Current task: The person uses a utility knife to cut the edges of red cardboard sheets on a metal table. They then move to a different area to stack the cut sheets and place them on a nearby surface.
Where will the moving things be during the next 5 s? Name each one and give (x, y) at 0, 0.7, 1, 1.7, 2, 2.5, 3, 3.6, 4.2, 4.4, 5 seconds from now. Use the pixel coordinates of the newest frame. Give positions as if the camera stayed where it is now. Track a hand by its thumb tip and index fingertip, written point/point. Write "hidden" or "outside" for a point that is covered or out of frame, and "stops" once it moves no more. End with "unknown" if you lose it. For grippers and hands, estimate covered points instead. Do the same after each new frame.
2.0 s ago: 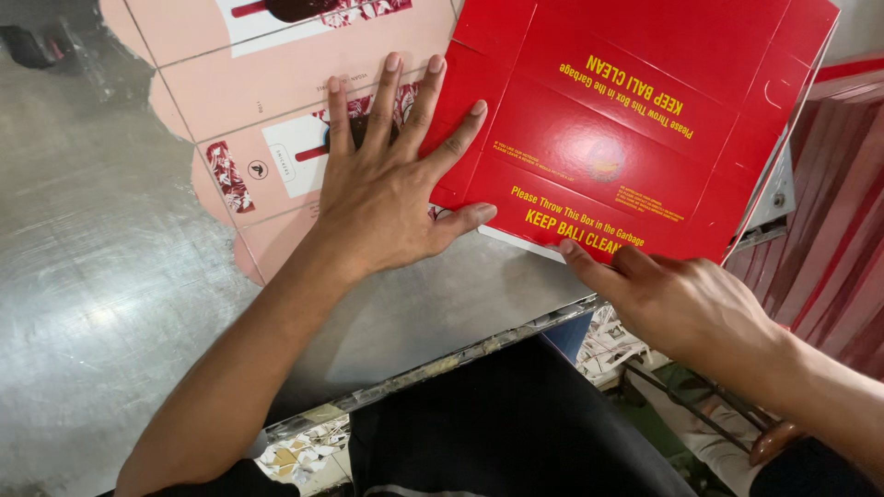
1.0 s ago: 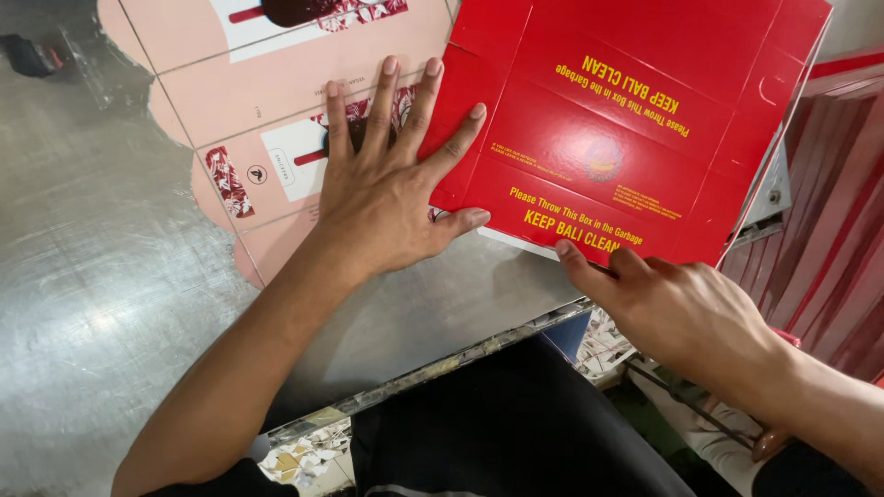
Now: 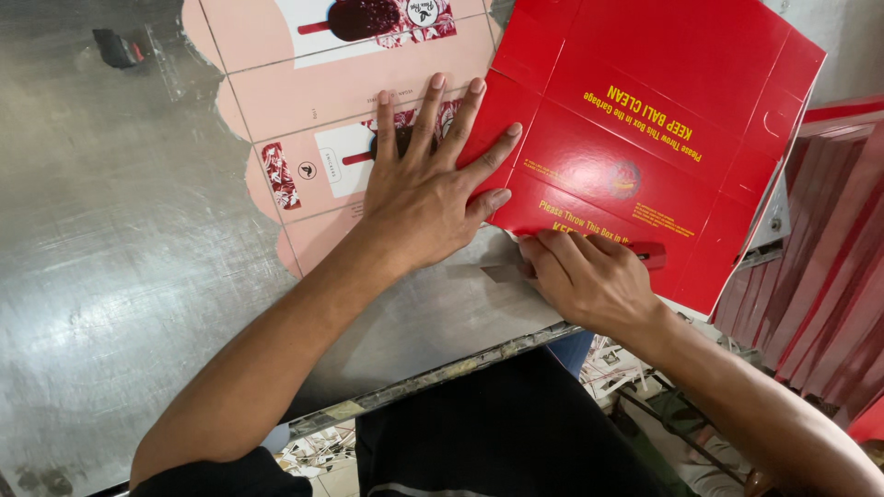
red utility knife: (608, 257) hidden hidden (717, 310) (596, 267) (608, 276) (706, 355) (741, 342) (756, 367) (768, 374) (733, 337)
red printed cardboard sheet: (638, 135) (638, 135) (638, 135) (638, 135) (638, 135) (638, 135) (643, 147) (620, 157) stops
left hand: (510, 204)/(521, 132) (515, 223)/(518, 134) (508, 221)/(520, 138) (511, 223)/(521, 138) (512, 224)/(520, 135) (509, 222)/(520, 136) (541, 287)/(561, 256) (521, 300)/(545, 271) (518, 296)/(547, 266) (515, 295)/(546, 267) (526, 300)/(545, 266)
right hand: (531, 259)/(535, 251) (552, 261)/(566, 253) (557, 254)/(552, 252) (591, 270)/(580, 265) (524, 260)/(536, 238) (532, 304)/(528, 287) (578, 317)/(591, 288) (591, 290)/(588, 294) (624, 324)/(604, 296) (639, 332)/(615, 305) (576, 296)/(582, 276)

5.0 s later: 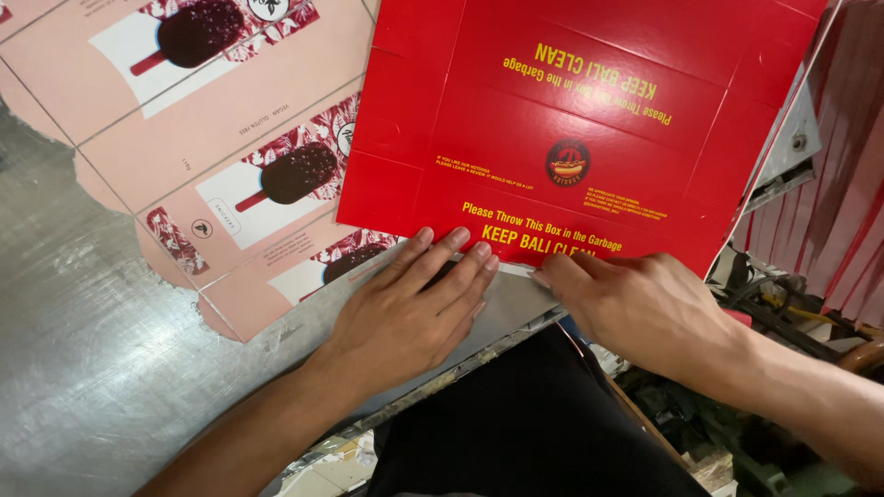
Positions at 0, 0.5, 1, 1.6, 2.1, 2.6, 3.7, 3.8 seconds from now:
red utility knife: (732, 318) (726, 320) (726, 312) hidden hidden hidden outside outside
red printed cardboard sheet: (580, 105) (580, 105) (580, 105) (580, 105) (585, 98) (576, 97) outside outside
thin white cardboard strip: (519, 269) (519, 269) (519, 269) (519, 269) (553, 305) (581, 312) stops
left hand: (484, 311)/(498, 269) (482, 306)/(496, 264) (479, 308)/(496, 267) (483, 308)/(491, 272) (483, 356)/(481, 326) (574, 415)/(582, 399) (411, 279)/(430, 209) (524, 297)/(536, 263)
right hand: (546, 289)/(549, 266) (551, 285)/(547, 267) (542, 286)/(555, 273) (607, 318)/(610, 289) (546, 235)/(579, 130) (546, 230)/(561, 144) outside outside

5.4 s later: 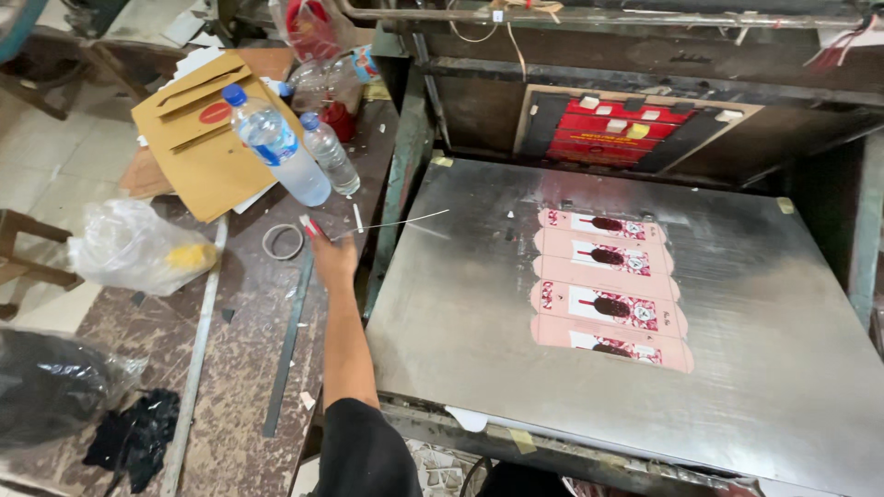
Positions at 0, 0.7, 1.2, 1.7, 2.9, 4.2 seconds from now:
red utility knife: (312, 229) (376, 240) hidden hidden hidden hidden
left hand: (350, 238)/(323, 239) (490, 339)/(451, 339) outside outside outside outside

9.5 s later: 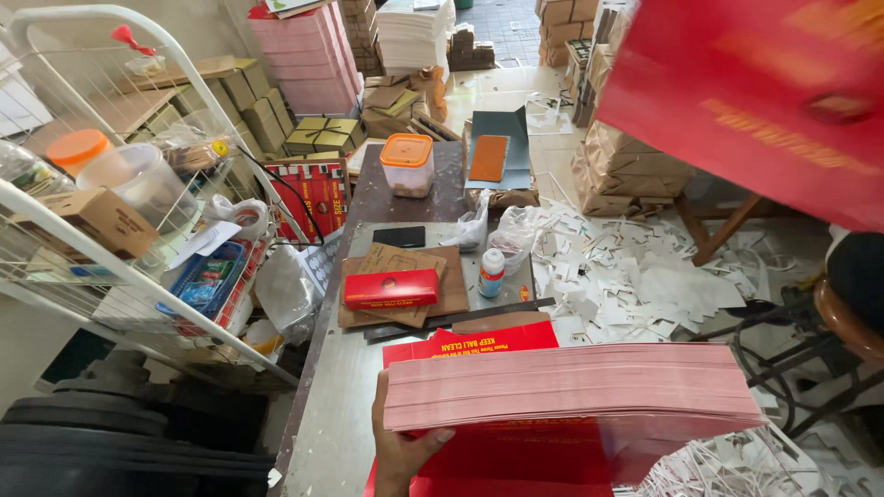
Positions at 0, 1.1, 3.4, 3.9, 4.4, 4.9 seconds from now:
thick stack of red cardboard sheets: (566, 407) (526, 397) outside outside outside hidden
left hand: (453, 433)/(420, 379) (395, 415)/(387, 398) unknown

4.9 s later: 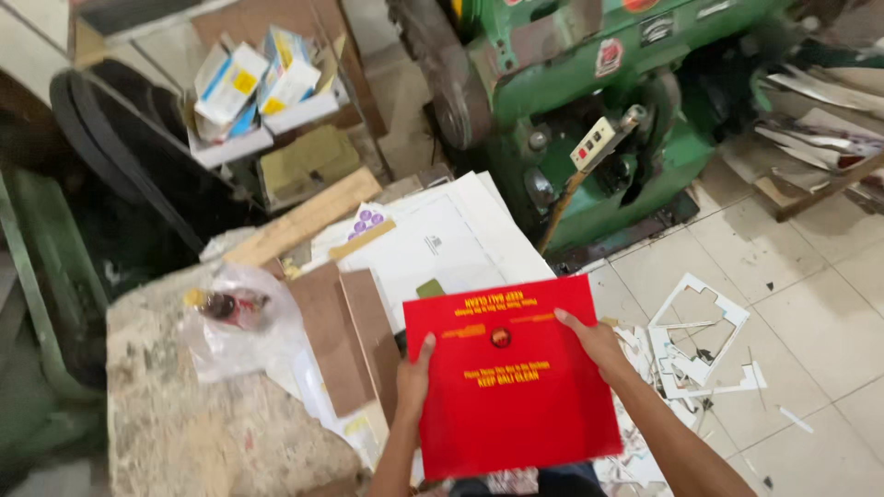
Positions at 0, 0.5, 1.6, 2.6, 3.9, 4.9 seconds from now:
thick stack of red cardboard sheets: (511, 378) (491, 323) (483, 332) hidden hidden hidden
left hand: (433, 347)/(443, 358) (425, 282)/(427, 324) (407, 345)/(405, 361) outside unknown
right hand: (559, 320)/(564, 332) (498, 267)/(529, 289) (553, 281)/(544, 264) outside outside outside

